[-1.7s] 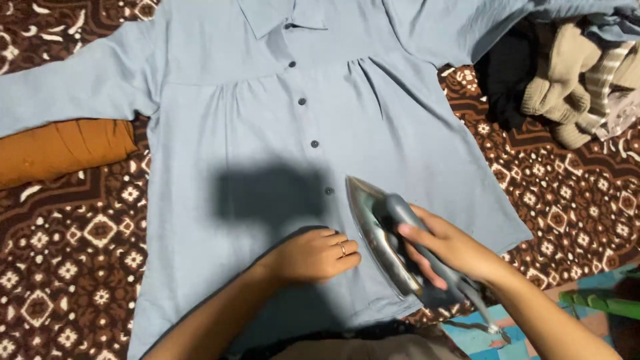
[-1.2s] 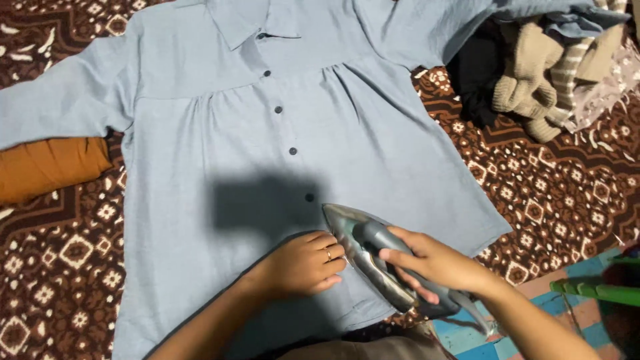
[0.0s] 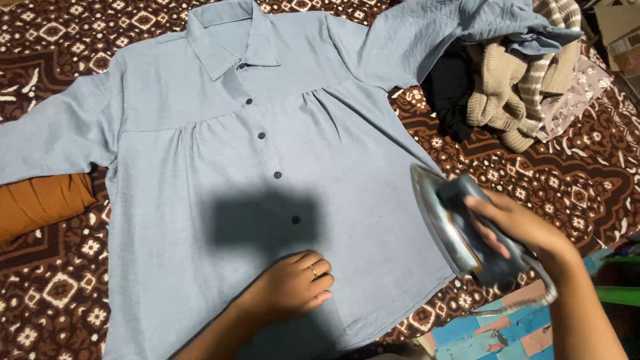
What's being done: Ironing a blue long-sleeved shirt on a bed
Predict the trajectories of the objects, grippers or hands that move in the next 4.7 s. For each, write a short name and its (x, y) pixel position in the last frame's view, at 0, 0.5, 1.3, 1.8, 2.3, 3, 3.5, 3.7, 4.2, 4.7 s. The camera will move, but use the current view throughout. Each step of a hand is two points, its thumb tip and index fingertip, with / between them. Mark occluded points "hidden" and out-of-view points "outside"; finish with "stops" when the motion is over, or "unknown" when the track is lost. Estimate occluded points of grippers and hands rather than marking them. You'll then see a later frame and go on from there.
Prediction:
grey and silver electric iron: (462, 225) (453, 197) (398, 231) (393, 203) (403, 187) (446, 224) (381, 143) (406, 173) (409, 158) (423, 183)
left hand: (329, 295)/(319, 287) (329, 298)/(320, 289) (331, 310)/(341, 282) (330, 306)/(338, 283) (330, 306)/(339, 283) (333, 304)/(339, 282) (333, 301)/(339, 282) (331, 300)/(337, 281) (331, 298)/(338, 279) (385, 311)/(396, 264)
right hand: (466, 203)/(475, 219) (455, 174)/(463, 185) (393, 217)/(400, 224) (390, 180)/(399, 196) (402, 164)/(409, 179) (447, 199)/(463, 223) (372, 114)/(390, 133) (403, 143)/(417, 163) (406, 131)/(415, 145) (424, 160)/(423, 151)

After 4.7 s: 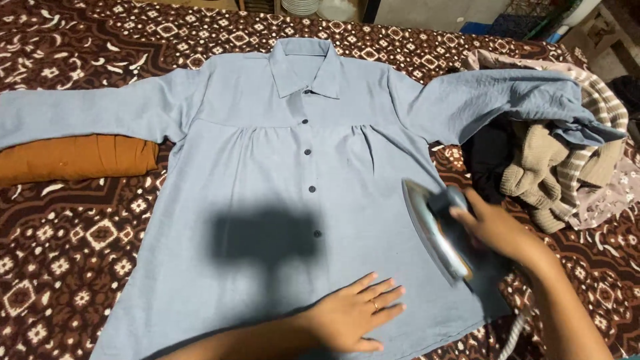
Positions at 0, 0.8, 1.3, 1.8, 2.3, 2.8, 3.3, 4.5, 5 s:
grey and silver electric iron: (447, 233) (414, 175) (420, 189) (418, 195) (408, 208) (396, 212) (380, 203) (364, 172) (365, 165)
left hand: (382, 349)/(403, 305) (379, 336)/(405, 321) (384, 330)/(402, 321) (380, 327)/(396, 321) (374, 346)/(398, 318) stops
right hand: (453, 211)/(453, 203) (409, 148)/(431, 155) (414, 175)/(420, 177) (414, 190)/(419, 189) (413, 219)/(430, 209) (400, 226)/(416, 214) (378, 208)/(383, 199) (350, 163)/(362, 160) (351, 156)/(363, 156)

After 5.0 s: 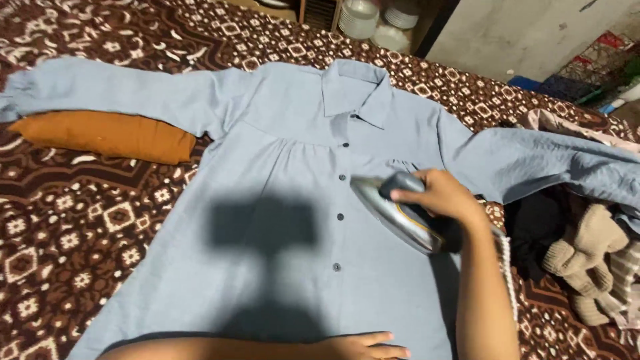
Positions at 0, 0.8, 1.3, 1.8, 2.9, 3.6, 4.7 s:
grey and silver electric iron: (403, 210) (402, 214) (403, 207) (406, 231) (408, 227) (402, 216) (408, 214)
right hand: (391, 197)/(403, 199) (392, 207)/(395, 201) (394, 195)/(406, 197) (407, 240)/(419, 234) (413, 224)/(413, 224) (405, 204)/(405, 194) (412, 204)/(404, 198)

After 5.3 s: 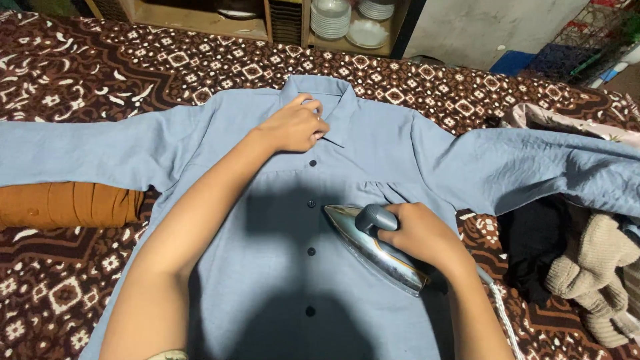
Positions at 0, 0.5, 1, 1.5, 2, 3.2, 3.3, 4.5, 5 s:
grey and silver electric iron: (379, 244) (381, 244) (381, 243) (379, 243) (380, 242) (397, 233) (397, 229) (397, 243) (379, 237)
left hand: (316, 135)/(314, 137) (299, 136)/(303, 142) (319, 134)/(309, 130) (320, 119)/(307, 118) (307, 108)/(304, 95) outside outside outside outside
right hand: (379, 237)/(380, 226) (380, 235)/(382, 230) (380, 236)/(381, 229) (381, 235)/(380, 227) (384, 234)/(376, 226) (402, 219)/(400, 210) (403, 213)/(406, 206) (402, 236)/(396, 231) (368, 222)/(384, 224)

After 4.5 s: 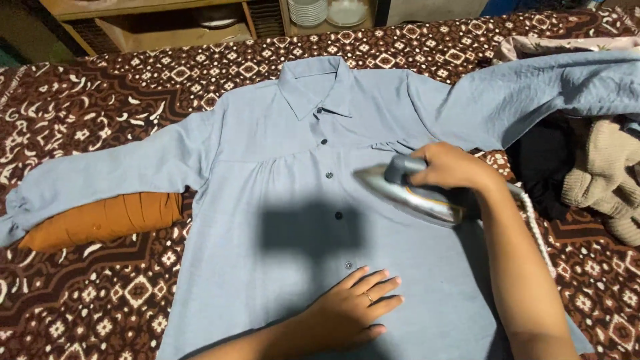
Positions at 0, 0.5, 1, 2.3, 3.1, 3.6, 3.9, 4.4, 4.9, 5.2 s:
grey and silver electric iron: (412, 190) (394, 187) (402, 207) (404, 217) (405, 196) (394, 192) (398, 205) (393, 203) (408, 220) (406, 223)
left hand: (382, 333)/(399, 300) (380, 332)/(400, 302) (382, 338)/(393, 339) (387, 338)/(373, 338) (387, 335)/(382, 335) (351, 254)/(339, 210) (353, 256)/(336, 212) (337, 244)/(357, 242) (340, 249)/(338, 256) (347, 252)/(342, 254)
right hand: (415, 182)/(409, 180) (381, 175)/(397, 175) (403, 213)/(416, 205) (412, 223)/(422, 216) (398, 185)/(398, 176) (379, 181)/(398, 158) (390, 195)/(401, 181) (382, 193)/(393, 177) (414, 227)/(431, 216) (415, 236)/(424, 225)

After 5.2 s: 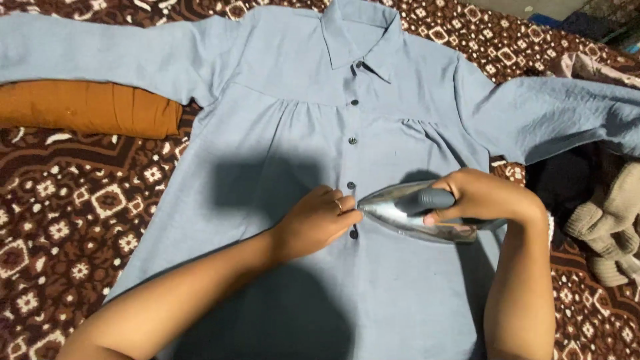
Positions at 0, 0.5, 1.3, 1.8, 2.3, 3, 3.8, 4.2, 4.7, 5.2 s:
grey and silver electric iron: (420, 210) (426, 202) (424, 192) (424, 219) (429, 203) (424, 193) (434, 225) (426, 191) (439, 184) (435, 202)
left hand: (349, 222)/(345, 222) (356, 233)/(352, 204) (360, 262)/(373, 244) (362, 330)/(367, 315) (361, 269)/(379, 238) (348, 221)/(355, 197) (346, 225)/(351, 185) (348, 224)/(351, 185) stops
right hand: (426, 225)/(437, 217) (423, 200)/(443, 201) (422, 188)/(427, 181) (433, 243)/(446, 227) (431, 216)/(456, 210) (419, 185)/(431, 166) (416, 228)/(399, 202) (416, 172)/(438, 154) (433, 158)/(458, 158) (423, 191)/(435, 180)

